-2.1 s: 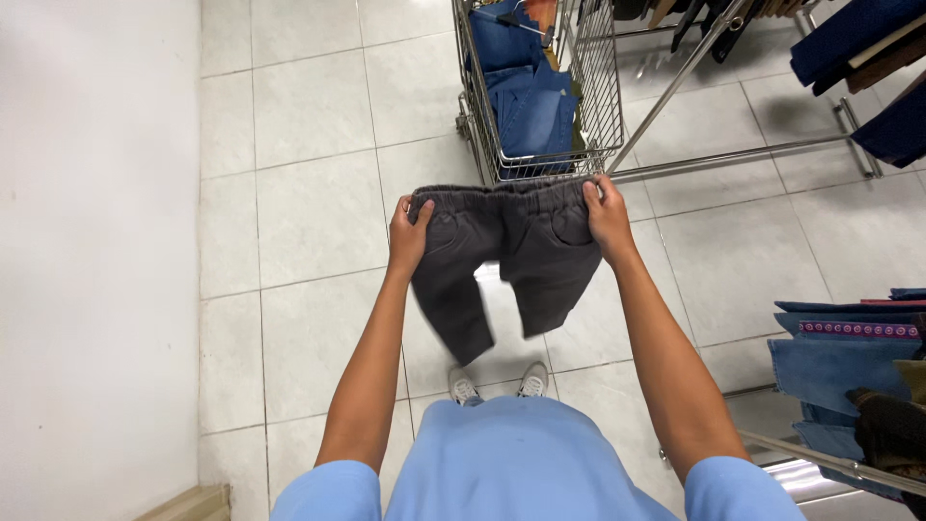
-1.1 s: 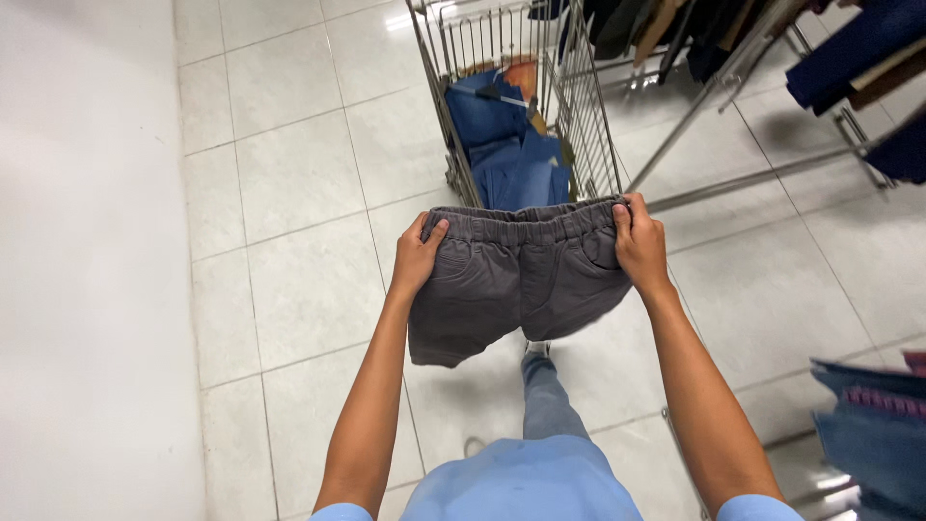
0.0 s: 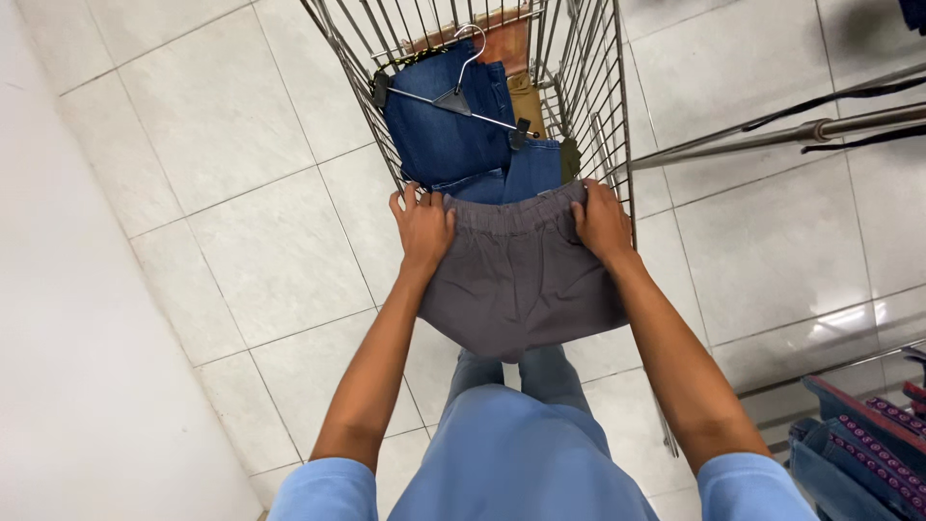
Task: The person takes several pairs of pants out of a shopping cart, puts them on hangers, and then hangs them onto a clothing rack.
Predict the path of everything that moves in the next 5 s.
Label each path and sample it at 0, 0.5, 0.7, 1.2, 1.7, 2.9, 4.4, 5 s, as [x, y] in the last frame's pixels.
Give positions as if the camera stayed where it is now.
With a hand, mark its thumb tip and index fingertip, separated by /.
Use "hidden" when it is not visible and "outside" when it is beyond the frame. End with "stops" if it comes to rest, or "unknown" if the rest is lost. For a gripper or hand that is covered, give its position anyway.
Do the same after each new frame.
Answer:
gray pants: [518, 275] [505, 267] [502, 259] [504, 253] [504, 256] [505, 271] [526, 281] [540, 266]
metal hanger with black clips: [453, 103] [453, 103] [457, 105] [459, 111] [499, 110] [532, 190] [524, 204] [555, 173]
left hand: [452, 211]/[441, 202] [451, 205]/[440, 198] [450, 203]/[437, 193] [444, 200]/[438, 193] [448, 201]/[443, 197] [443, 215]/[445, 213] [558, 205]/[556, 197] [616, 139]/[604, 160]
right hand: [575, 204]/[584, 183] [477, 132]/[474, 120] [434, 108]/[431, 93] [377, 85]/[398, 76] [423, 113]/[420, 86] [461, 213]/[463, 189] [577, 240]/[590, 231] [602, 217]/[606, 208]

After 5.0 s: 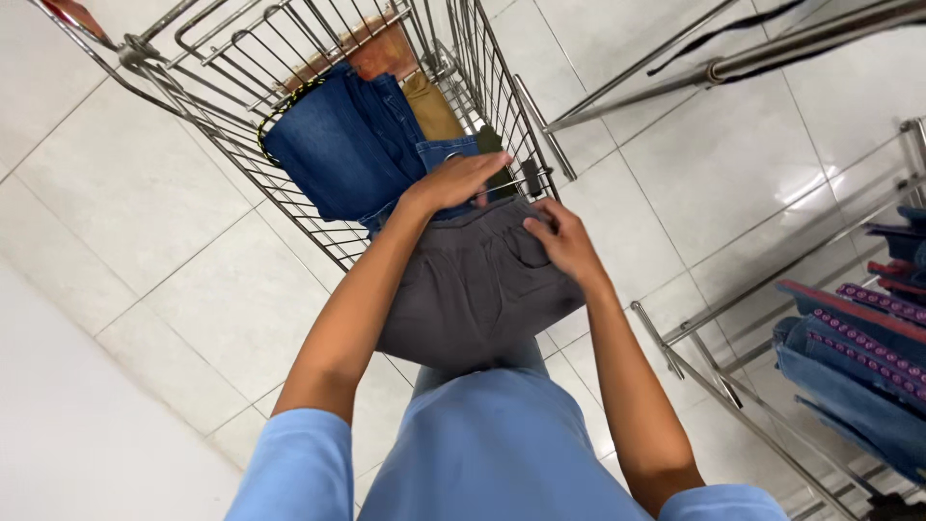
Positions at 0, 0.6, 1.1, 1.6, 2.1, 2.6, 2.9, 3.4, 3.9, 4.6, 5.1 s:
gray pants: [477, 287] [487, 289] [497, 288] [501, 287] [503, 287] [507, 291] [507, 292] [508, 295] [491, 288] [473, 318] [472, 334]
metal hanger with black clips: [463, 191] [482, 196] [483, 193] [487, 196] [486, 194] [485, 199] [480, 202] [479, 208] [483, 211] [487, 236] [497, 259]
left hand: [506, 151]/[508, 164] [551, 171]/[550, 180] [566, 142]/[553, 179] [577, 128]/[568, 175] [584, 144]/[562, 170] [577, 138]/[561, 171] [574, 146]/[561, 172] [568, 158]/[559, 181] [425, 219]/[400, 220] [413, 248]/[399, 239] [414, 271]/[410, 248]
right hand: [523, 220]/[525, 209] [558, 223]/[557, 203] [551, 217]/[555, 208] [560, 218]/[562, 212] [562, 222]/[565, 215] [564, 217]/[569, 211] [565, 213]/[574, 205] [564, 209]/[570, 201] [570, 218]/[576, 203] [506, 248]/[512, 225] [496, 272]/[491, 248]

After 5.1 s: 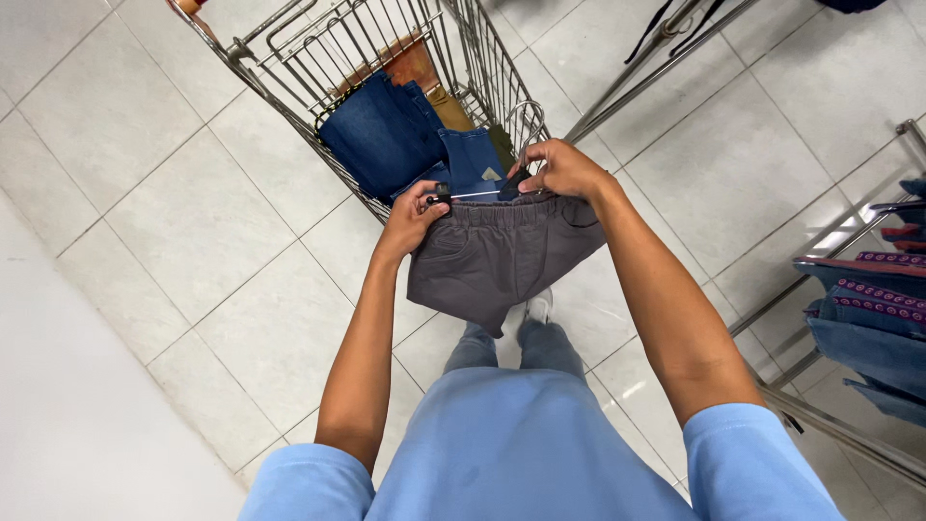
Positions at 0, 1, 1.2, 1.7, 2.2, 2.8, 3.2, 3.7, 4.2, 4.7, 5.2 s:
gray pants: [499, 258] [608, 324] [696, 346] [893, 390] outside outside outside outside outside outside outside
metal hanger with black clips: [517, 185] [667, 288] [759, 306] outside outside outside outside outside outside outside outside
left hand: [448, 205]/[444, 186] [562, 318]/[550, 292] [568, 316]/[560, 291] [527, 435]/[511, 432] [569, 370]/[568, 370] [686, 277]/[688, 284] [764, 148]/[758, 157] outside outside outside outside
right hand: [516, 190]/[511, 172] [693, 337]/[683, 321] [775, 348]/[765, 323] outside outside outside outside outside outside outside outside

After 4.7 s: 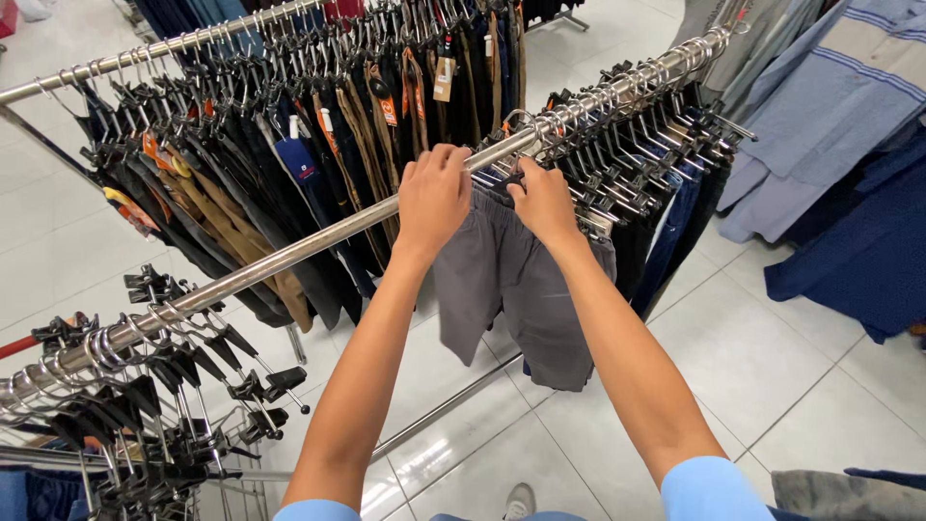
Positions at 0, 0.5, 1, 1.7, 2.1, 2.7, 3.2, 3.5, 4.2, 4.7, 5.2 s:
gray pants: [506, 275] [512, 289] [509, 293] [489, 291] [490, 290] [502, 287] [507, 279] [499, 274] [498, 259] [500, 264] [506, 274]
metal hanger with black clips: [509, 184] [503, 199] [499, 207] [495, 203] [498, 202] [508, 197] stops
left hand: [462, 170]/[467, 156] [464, 175]/[472, 159] [463, 176]/[469, 157] [438, 201]/[466, 167] [440, 204]/[465, 167] [439, 204]/[467, 169] [451, 220]/[478, 195] [477, 296]/[477, 299] [498, 296]/[484, 284] [491, 309]/[483, 301] [502, 325]/[496, 309]
right hand: [510, 186]/[514, 174] [505, 213]/[512, 200] [530, 244]/[530, 241] [534, 223]/[540, 225] [512, 161]/[527, 181] [583, 254]/[602, 257] [559, 285]/[582, 287] [563, 297]/[581, 304] [562, 310]/[573, 295] [550, 334]/[557, 327] [546, 356]/[553, 349]

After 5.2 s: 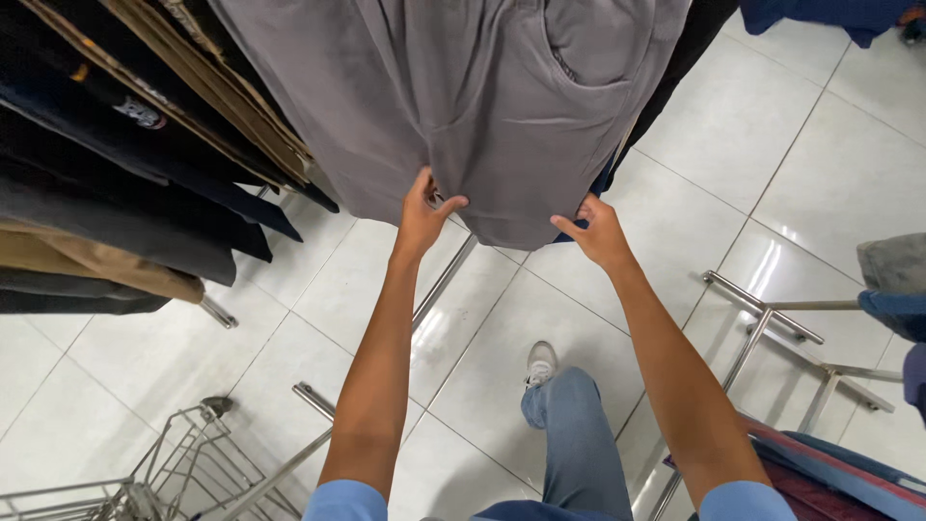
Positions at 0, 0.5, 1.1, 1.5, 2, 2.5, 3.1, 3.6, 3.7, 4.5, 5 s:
gray pants: [463, 94] [474, 162] [473, 201] [470, 215] [444, 85] stops
left hand: [469, 200]/[449, 176] [479, 230]/[476, 219] [482, 257]/[483, 243] [475, 276]/[475, 272] [464, 299]/[459, 297] [489, 423]/[481, 428] [497, 378]/[496, 378] outside unknown
right hand: [551, 221]/[558, 207] [534, 243]/[540, 230] [530, 265]/[535, 255] [526, 283]/[529, 276] [534, 282]/[535, 284] [570, 353]/[563, 350] [601, 357]/[594, 363] [225, 436]/[218, 432] outside outside outside

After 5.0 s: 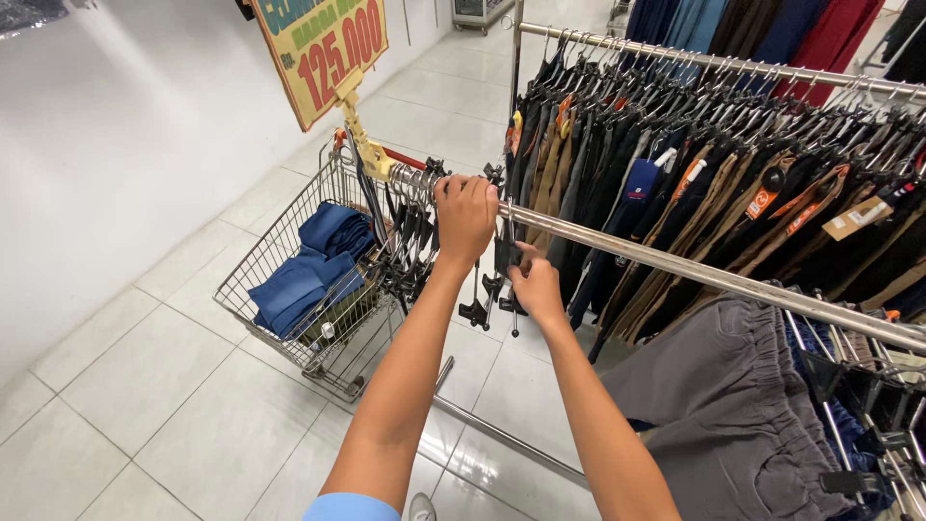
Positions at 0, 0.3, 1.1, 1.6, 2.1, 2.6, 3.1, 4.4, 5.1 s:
metal hanger with black clips: [514, 258] [528, 257] [550, 389] [427, 433] [302, 377] [238, 339] [260, 284] [372, 213] [377, 205]
left hand: [494, 185]/[489, 196] [492, 185]/[487, 195] [467, 229]/[477, 227] [347, 413]/[346, 390] [236, 369]/[247, 356] [177, 347]/[184, 339] [217, 274]/[223, 266] [344, 197]/[342, 193] [338, 223]/[338, 216]
right hand: [511, 267]/[516, 243] [526, 261]/[529, 237] [550, 406]/[547, 374] [432, 444]/[419, 425] [296, 366]/[288, 364] [247, 325]/[252, 321] [263, 268]/[265, 272] [363, 203]/[362, 205] [377, 207]/[380, 196]

